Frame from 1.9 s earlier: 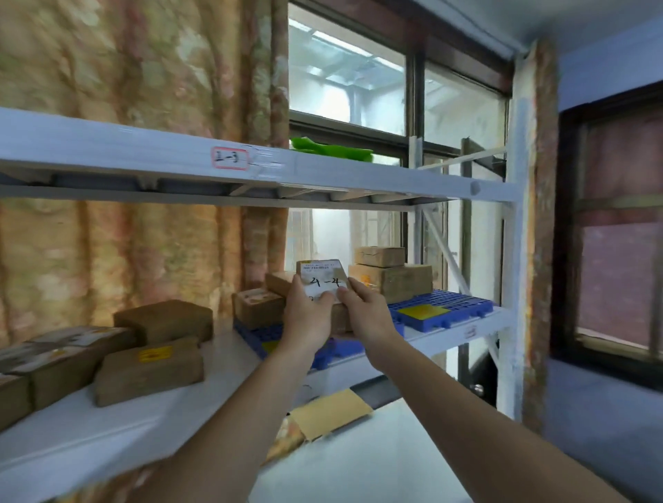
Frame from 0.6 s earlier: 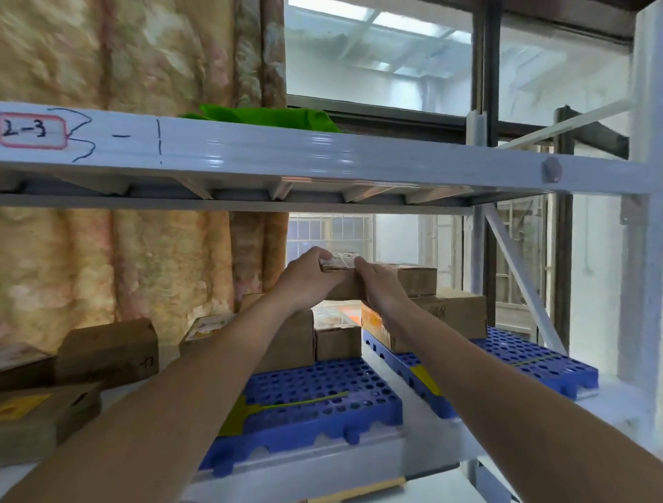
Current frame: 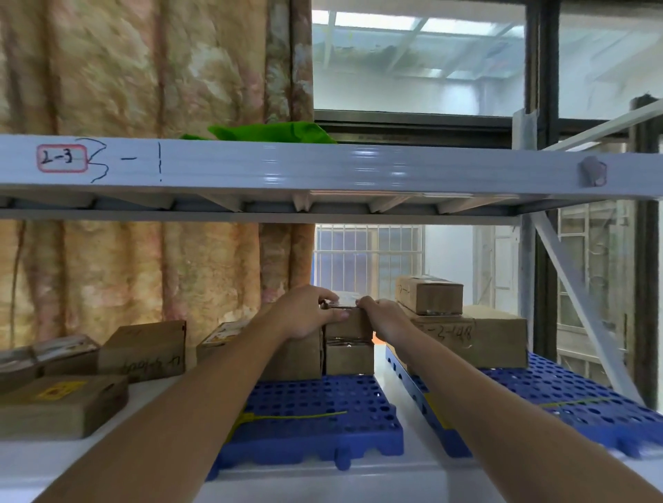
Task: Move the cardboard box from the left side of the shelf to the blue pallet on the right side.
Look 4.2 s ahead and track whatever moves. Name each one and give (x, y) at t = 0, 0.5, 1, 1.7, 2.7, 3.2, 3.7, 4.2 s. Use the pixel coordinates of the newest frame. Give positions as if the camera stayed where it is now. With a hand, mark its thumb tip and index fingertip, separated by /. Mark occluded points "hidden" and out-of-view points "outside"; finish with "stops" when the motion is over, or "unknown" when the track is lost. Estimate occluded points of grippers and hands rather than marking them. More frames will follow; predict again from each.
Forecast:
small cardboard box marked 4-3: (16, 370) (16, 370) (16, 370) (16, 370) outside outside outside outside
left hand: (349, 313)/(338, 298) (341, 310)/(326, 295) (300, 335)/(287, 309) outside outside outside outside outside
right hand: (358, 298)/(359, 315) (351, 287)/(367, 292) (322, 334)/(342, 297) outside/(74, 409) outside outside outside outside

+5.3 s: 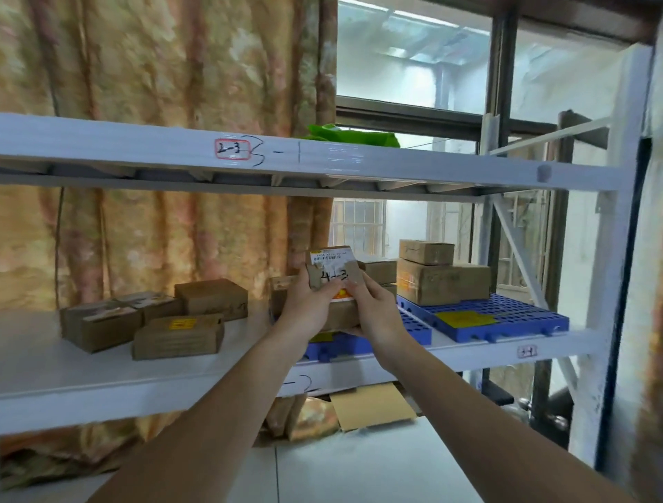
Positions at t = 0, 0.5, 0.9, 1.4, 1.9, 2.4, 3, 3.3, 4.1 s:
small cardboard box marked 4-3: (335, 282) (335, 261) (291, 243) (289, 251) (289, 267) stops
small cardboard box marked 4-2: (150, 307) (150, 307) (150, 307) (150, 307) (150, 307) (150, 307) (150, 307) (150, 307) (115, 318)
left hand: (339, 274)/(331, 259) (343, 247)/(335, 243) (289, 229)/(269, 229) (295, 257)/(282, 249) (291, 267)/(277, 257) (287, 267)/(266, 252) (136, 301)/(124, 311) (40, 328)/(15, 319) (60, 308)/(66, 334)
right hand: (348, 282)/(343, 274) (346, 252)/(344, 250) (292, 258)/(308, 229) (288, 258)/(298, 242) (291, 269)/(303, 259) (293, 261)/(298, 251) (169, 299)/(190, 304) (78, 324)/(101, 316) (97, 306)/(133, 306)

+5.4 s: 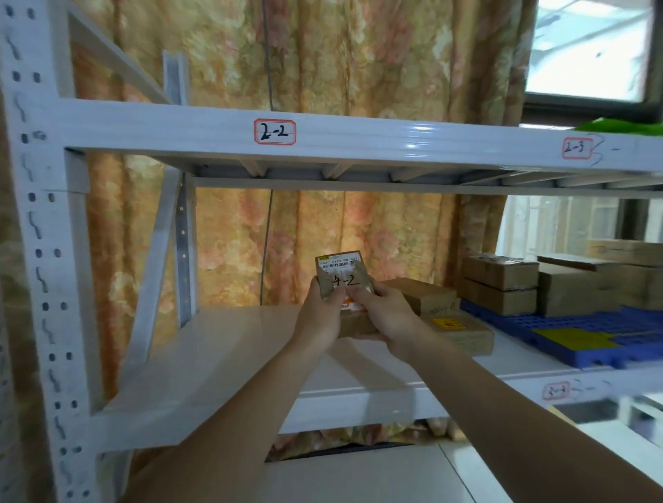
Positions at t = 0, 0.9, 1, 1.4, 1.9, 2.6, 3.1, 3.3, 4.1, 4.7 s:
small cardboard box marked 4-2: (346, 290) (647, 345) outside outside outside outside outside outside outside outside
left hand: (339, 284)/(340, 278) outside outside outside outside outside outside outside outside outside
right hand: (348, 285)/(344, 280) outside outside outside outside outside outside outside outside outside

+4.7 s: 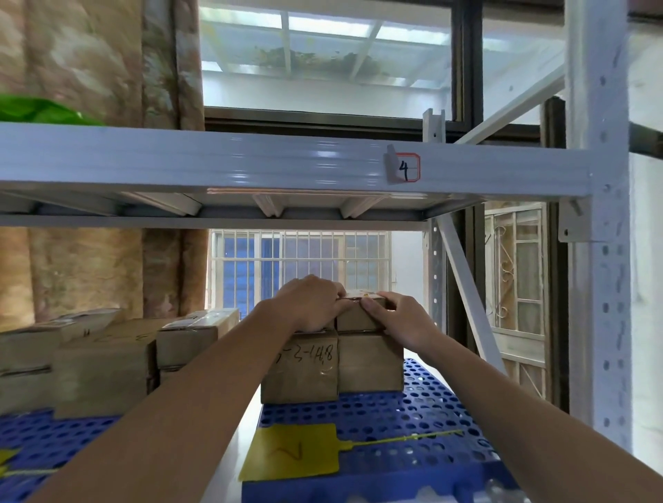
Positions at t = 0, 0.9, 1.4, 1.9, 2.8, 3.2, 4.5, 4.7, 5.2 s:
left hand: (353, 300)/(343, 295) (312, 312)/(312, 293) (307, 347)/(305, 308) outside/(127, 430) unknown
right hand: (360, 297)/(368, 297) (370, 320)/(384, 291) (363, 390)/(380, 343) (175, 500)/(234, 414) outside outside outside outside outside

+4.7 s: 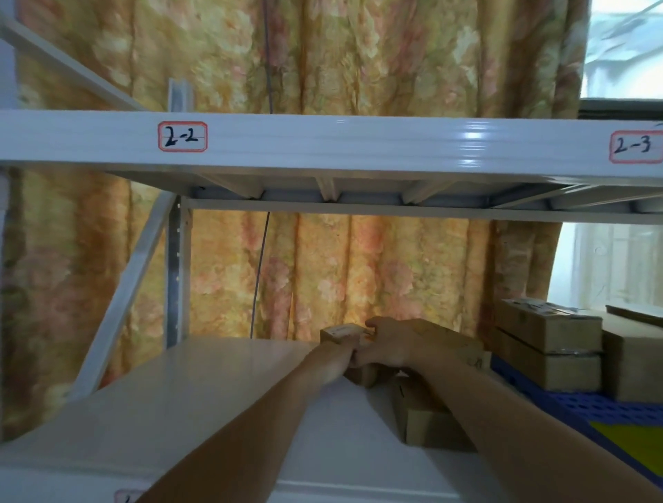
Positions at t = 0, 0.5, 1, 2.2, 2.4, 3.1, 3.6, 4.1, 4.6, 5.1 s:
small cardboard box marked 4-4 with orange-printed label: (352, 352) (342, 312) (358, 311) outside outside (636, 284) (597, 282) (587, 305) (600, 306) (598, 304)
left hand: (355, 334)/(360, 345) (344, 303)/(344, 303) (355, 301)/(357, 293) outside outside outside/(649, 271) (650, 266)/(595, 257) (638, 288)/(581, 283) (642, 287)/(587, 283) outside/(614, 311)
right hand: (348, 358)/(365, 326) (341, 290)/(339, 301) (364, 300)/(358, 298) outside outside outside (650, 259)/(624, 262) (637, 279)/(610, 284) (657, 283)/(637, 272) outside

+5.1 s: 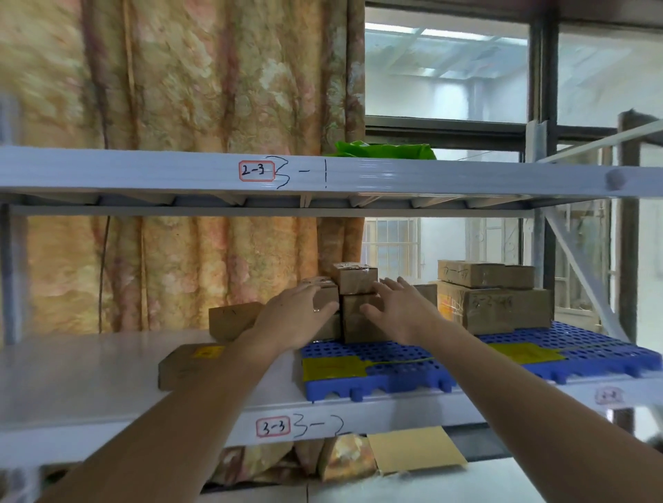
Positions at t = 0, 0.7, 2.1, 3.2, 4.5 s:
flat cardboard box with yellow sticker: (193, 364) (193, 364) (210, 345) (406, 366) (561, 300)
left hand: (338, 300)/(322, 280) (198, 373)/(191, 374) (178, 326)/(179, 341) (388, 345)/(390, 334) (553, 284)/(544, 282)
right hand: (363, 303)/(375, 280) (256, 368)/(275, 332) (232, 322)/(245, 326) (417, 350)/(411, 347) (579, 284)/(573, 292)

